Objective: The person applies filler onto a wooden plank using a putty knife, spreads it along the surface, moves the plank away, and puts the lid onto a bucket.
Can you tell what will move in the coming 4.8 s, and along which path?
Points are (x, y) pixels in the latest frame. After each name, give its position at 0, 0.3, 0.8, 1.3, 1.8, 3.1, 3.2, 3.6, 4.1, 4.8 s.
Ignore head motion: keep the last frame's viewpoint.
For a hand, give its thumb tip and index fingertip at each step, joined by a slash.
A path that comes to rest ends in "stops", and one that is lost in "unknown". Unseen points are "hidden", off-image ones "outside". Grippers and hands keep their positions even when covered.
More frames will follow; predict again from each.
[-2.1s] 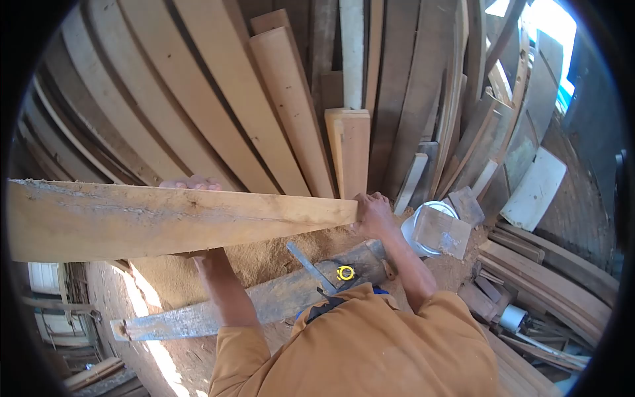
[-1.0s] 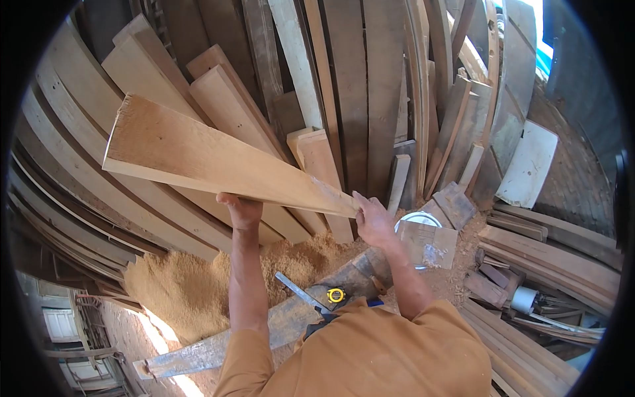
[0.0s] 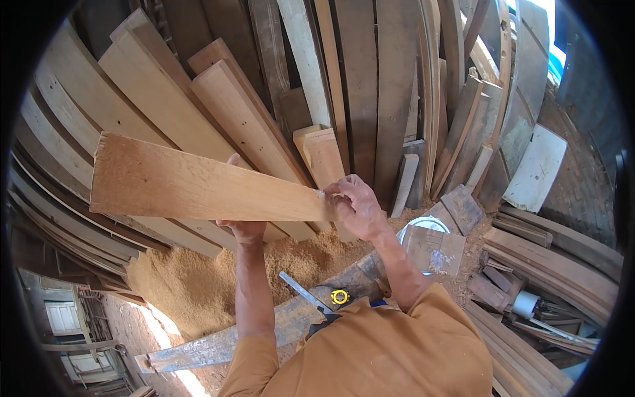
long light wooden plank: (233, 191) (234, 196) (232, 218) (255, 270) (259, 280) (244, 234) (244, 214) (302, 95) (350, 101) (350, 101)
left hand: (217, 224)/(229, 162) (219, 231)/(232, 162) (231, 219)/(232, 167) (217, 244)/(229, 208) (220, 257)/(232, 218) (241, 206)/(236, 173) (255, 190)/(241, 156) (316, 103)/(293, 94) (354, 132)/(344, 106) (292, 310)/(288, 303)
right hand: (341, 201)/(330, 193) (339, 203)/(330, 195) (332, 195)/(319, 191) (356, 212)/(360, 223) (332, 244)/(307, 237) (397, 198)/(391, 217) (403, 198)/(391, 218) (389, 203)/(385, 208) (374, 216)/(379, 222) (313, 309)/(321, 305)

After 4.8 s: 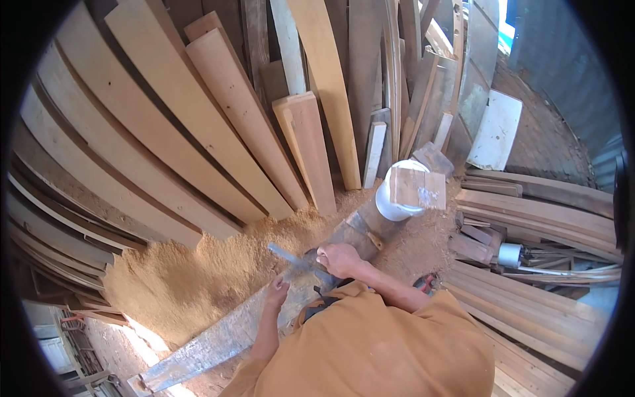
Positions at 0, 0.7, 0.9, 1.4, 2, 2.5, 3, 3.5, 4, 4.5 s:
small square board smeared with filler: (418, 189) (418, 189) (419, 188) (453, 170) (468, 184) (503, 140) hidden hidden hidden hidden
left hand: (288, 281)/(281, 277) (292, 295)/(282, 286) (316, 280)/(306, 271) (390, 209)/(376, 205) (389, 192)/(381, 188) (391, 193)/(381, 190) (397, 199)/(382, 194) (396, 200)/(380, 194) (395, 190)/(374, 172) (407, 189)/(394, 184)
right hand: (317, 260)/(323, 257) (446, 207)/(454, 205) (439, 198)/(440, 197) (464, 188)/(464, 187) (467, 201)/(469, 199) (508, 163)/(504, 164) (443, 182)/(440, 188) (426, 192)/(426, 196) (438, 191)/(433, 191) (443, 150)/(451, 134)

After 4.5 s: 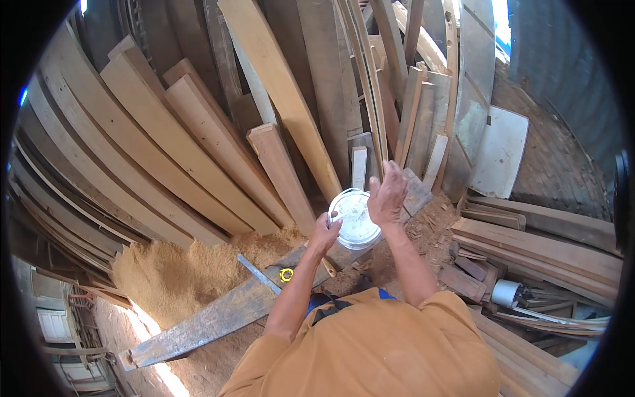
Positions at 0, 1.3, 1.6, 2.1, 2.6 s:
left hand: (343, 221)/(336, 215) (300, 286)/(300, 287) (285, 292)/(284, 295) (259, 315)/(262, 315) (253, 324)/(256, 324)
right hand: (373, 183)/(384, 165) (391, 221)/(389, 226) (391, 239)/(386, 243) (335, 272)/(338, 277) (324, 271)/(330, 256)

